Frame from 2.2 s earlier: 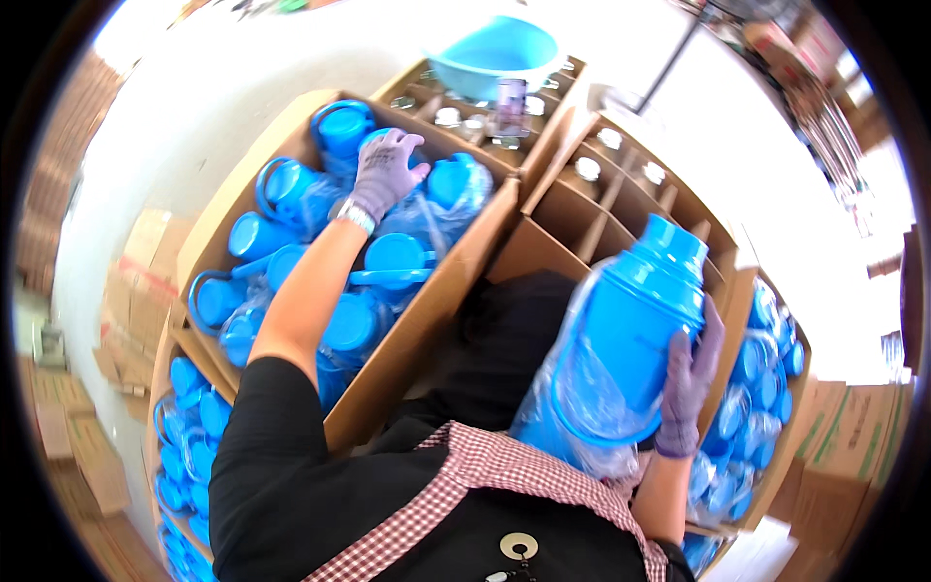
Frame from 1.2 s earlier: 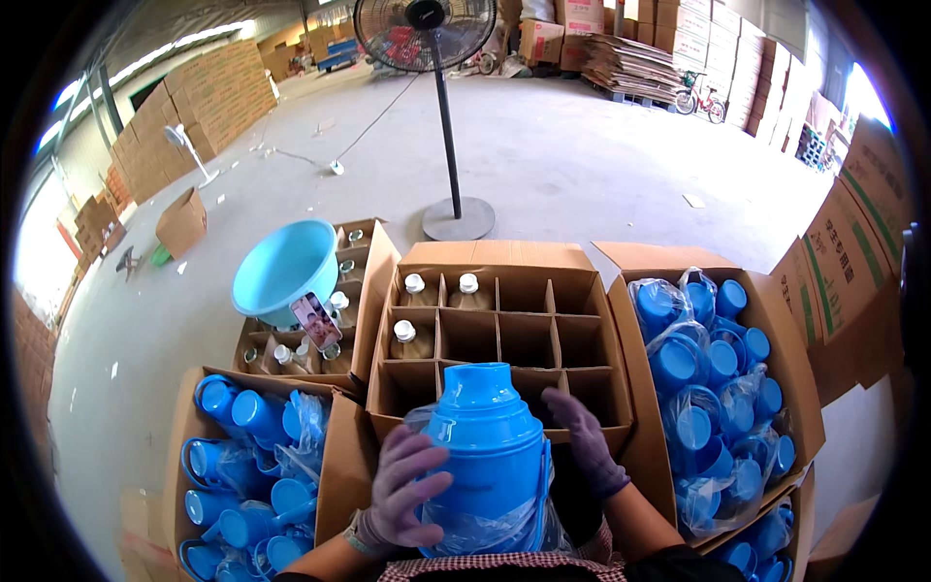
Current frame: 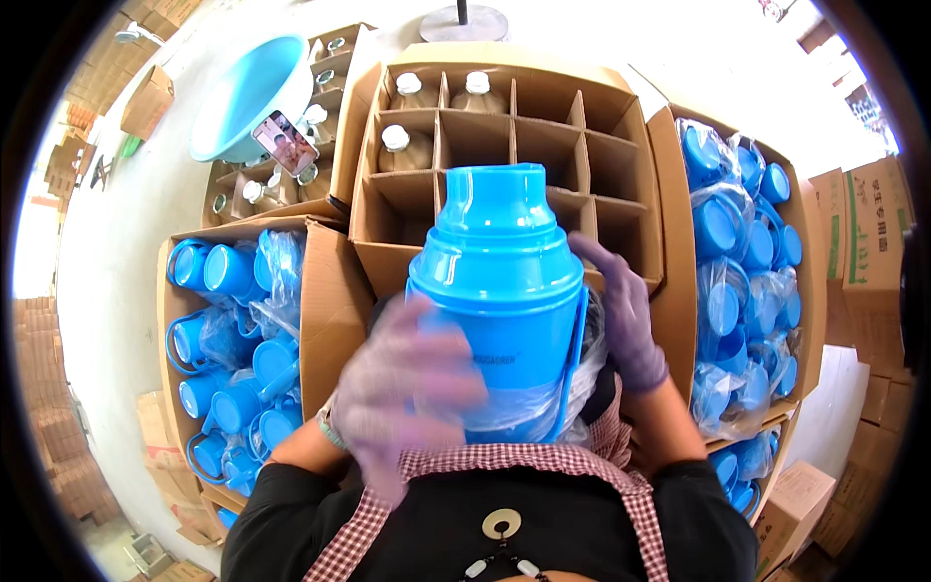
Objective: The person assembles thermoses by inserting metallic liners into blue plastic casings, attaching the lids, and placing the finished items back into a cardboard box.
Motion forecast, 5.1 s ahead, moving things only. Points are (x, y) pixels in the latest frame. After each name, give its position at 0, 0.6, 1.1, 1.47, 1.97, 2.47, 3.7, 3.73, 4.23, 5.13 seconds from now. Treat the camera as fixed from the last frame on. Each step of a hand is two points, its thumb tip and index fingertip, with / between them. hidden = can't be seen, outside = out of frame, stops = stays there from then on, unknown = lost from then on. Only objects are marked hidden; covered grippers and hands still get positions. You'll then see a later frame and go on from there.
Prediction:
blue thermos shoulder top with spout: (496, 233) (507, 226) (499, 224) (506, 222) (303, 180) (295, 210) (429, 111) (451, 115) (499, 219) (502, 229)
silver thermos liner with white stopper: (403, 151) (403, 151) (403, 151) (403, 151) (403, 151) (394, 141) (497, 250) (497, 257) hidden hidden
left hand: (397, 354)/(438, 274) (408, 380)/(445, 288) (414, 428)/(449, 362) (410, 251)/(441, 193) (259, 207)/(299, 159) (254, 227)/(274, 183) (349, 82)/(420, 56) (370, 83)/(439, 68) (450, 159)/(505, 160) (493, 222)/(468, 185)
right hand: (601, 274)/(584, 235) (615, 296)/(591, 223) (607, 252)/(561, 229) (625, 277)/(584, 214) (400, 112)/(401, 92) (400, 126)/(406, 83) (477, 176)/(492, 145) (486, 185)/(496, 160) (536, 140)/(513, 126) (557, 216)/(511, 137)

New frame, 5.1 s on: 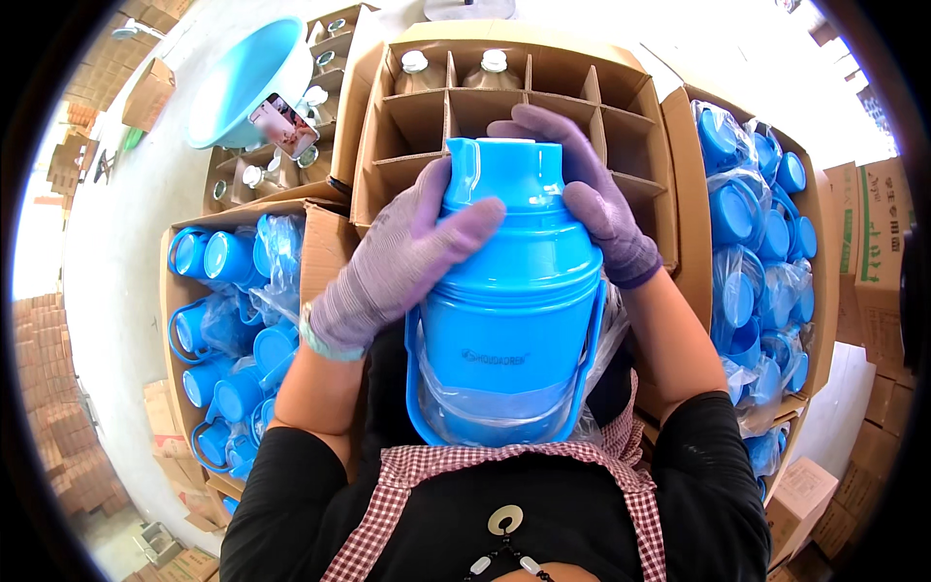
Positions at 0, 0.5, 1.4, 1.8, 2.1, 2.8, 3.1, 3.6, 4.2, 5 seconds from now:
blue thermos casing with handle and plastic wrap: (499, 364) (496, 360) (487, 538) (472, 560) (473, 561) (421, 573) (480, 545) (450, 571) (427, 561) (415, 490)
blue thermos shoulder top with spout: (506, 211) (504, 202) (559, 562) outside (573, 553) outside (560, 553) outside outside (94, 464)
left hand: (494, 203)/(470, 164) (451, 187)/(510, 190) (458, 555)/(465, 430) outside/(479, 482) (472, 581)/(469, 454) outside/(449, 515) outside/(501, 485) outside/(478, 502) outside/(431, 492) (195, 479)/(193, 422)
right hand: (567, 197)/(515, 111) (535, 266)/(525, 129) outside outside outside outside outside outside outside (598, 514)/(622, 474)

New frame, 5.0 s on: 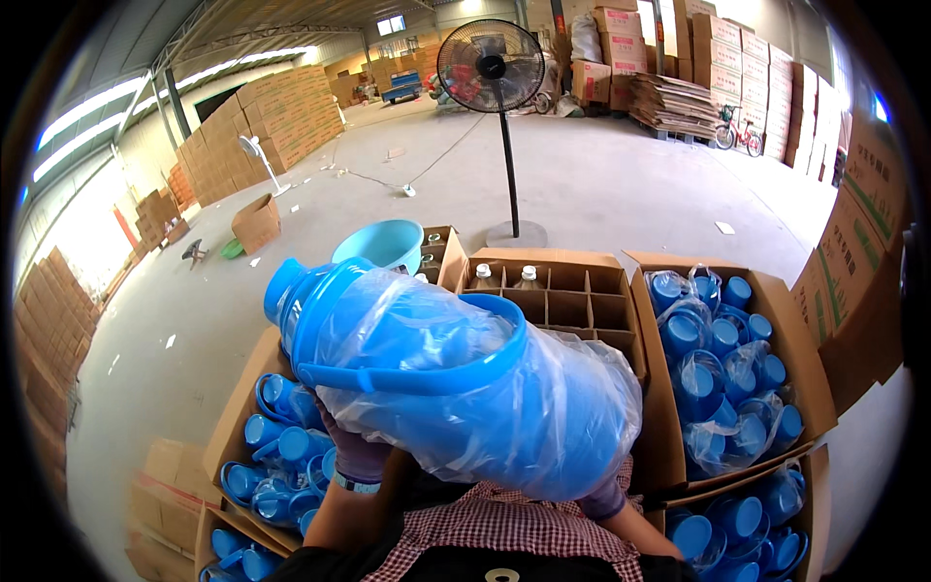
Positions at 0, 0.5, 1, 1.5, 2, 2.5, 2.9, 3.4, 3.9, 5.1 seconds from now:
blue thermos casing with handle and plastic wrap: (480, 393) (490, 404) (495, 376) (502, 388) (488, 387) (406, 399) (312, 383) (291, 390) (295, 397) (313, 422)
blue thermos shoulder top with spout: (305, 303) (351, 313) (327, 320) (356, 313) (354, 321) (306, 322) (317, 310) (291, 365) (236, 365) (269, 415)
silver thermos liner with white stopper: hidden hidden hidden hidden hidden (285, 274) (349, 229) (317, 354) hidden (257, 429)
left hand: (309, 398)/(347, 359) (350, 401)/(392, 373) (339, 402)/(381, 367) (359, 387)/(402, 357) (354, 387)/(392, 363) (307, 411)/(310, 371) (265, 308)/(279, 291) (245, 352)/(252, 348) (228, 403)/(237, 392) (322, 401)/(299, 425)
right hand: (585, 435)/(594, 410) (579, 469)/(570, 457) (604, 397)/(579, 378) (627, 406)/(607, 379) (569, 437)/(570, 404) (566, 389)/(555, 377) (391, 346)/(405, 282) (340, 383)/(327, 361) (247, 332)/(245, 319) (285, 376)/(286, 384)

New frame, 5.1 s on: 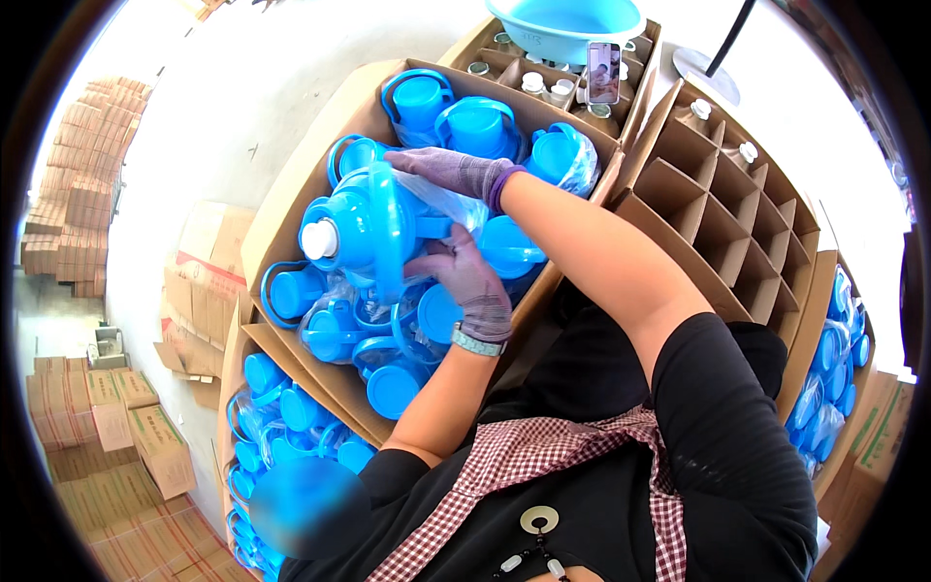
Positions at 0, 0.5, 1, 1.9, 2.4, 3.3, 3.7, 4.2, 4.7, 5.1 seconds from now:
blue thermos casing with handle and plastic wrap: (415, 233) (445, 200) (441, 218) stops
blue thermos shoulder top with spout: (346, 233) (421, 163) (434, 207) (434, 207) (434, 207) hidden hidden hidden hidden hidden
silver thermos liner with white stopper: (320, 239) (411, 147) (426, 194) (426, 194) hidden hidden hidden hidden hidden hidden
blue thermos cup lid: (509, 244) (509, 244) (497, 236) (398, 163) (413, 197) stops
blue thermos casing with handle and plastic wrap: (509, 274) (509, 274) (509, 274) (509, 274) (498, 254) outside (767, 437) (798, 472) (761, 444) (752, 370)
left hand: (449, 220)/(393, 241) (514, 194)/(486, 166) (499, 258)/(487, 228) (423, 192)/(366, 140) (478, 228)/(479, 211) (754, 64)/(760, 23) (736, 312)/(744, 330) (765, 419)/(799, 368) (770, 339)/(773, 317) (682, 328)/(695, 273)
right hand: (386, 160)/(381, 167) (456, 166)/(454, 159) (515, 249)/(513, 235) (520, 295)/(522, 269) (515, 296)/(511, 267) unknown

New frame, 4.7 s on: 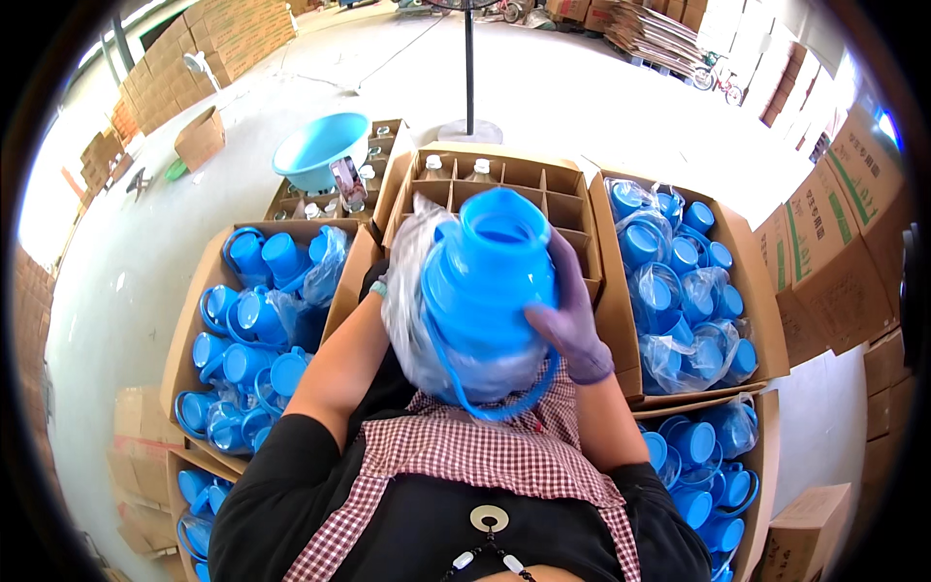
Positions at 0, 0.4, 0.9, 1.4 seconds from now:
blue thermos casing with handle and plastic wrap: (487, 298) (487, 274) (475, 193) (485, 204)
left hand: (462, 244)/(470, 234) (387, 281)/(383, 248) (438, 209)/(452, 201) (449, 277)/(463, 229)
right hand: (526, 310)/(537, 224) (525, 214)/(528, 205) (481, 269)/(494, 202) (533, 228)/(527, 222)

